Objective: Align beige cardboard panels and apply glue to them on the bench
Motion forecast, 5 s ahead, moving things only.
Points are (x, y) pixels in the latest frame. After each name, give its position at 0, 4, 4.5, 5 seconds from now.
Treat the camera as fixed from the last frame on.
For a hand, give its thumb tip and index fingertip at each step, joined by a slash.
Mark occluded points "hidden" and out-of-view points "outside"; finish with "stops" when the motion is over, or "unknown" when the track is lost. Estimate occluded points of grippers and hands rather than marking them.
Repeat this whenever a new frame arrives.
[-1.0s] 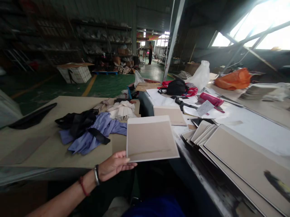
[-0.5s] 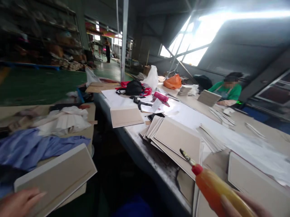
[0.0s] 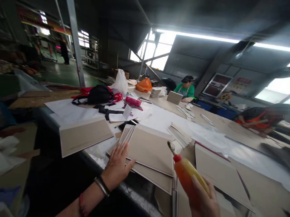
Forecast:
amber glue bottle with red cap: (189, 176) hidden hidden (195, 197)
beige cardboard panel: (151, 149) outside outside outside
left hand: (135, 159)/(130, 144) outside unknown

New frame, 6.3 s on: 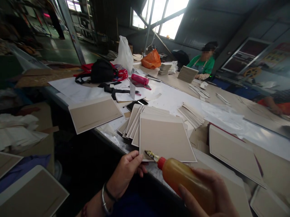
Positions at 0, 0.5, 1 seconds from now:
left hand: (147, 155)/(148, 162) (149, 161)/(150, 169) (151, 164)/(152, 170)

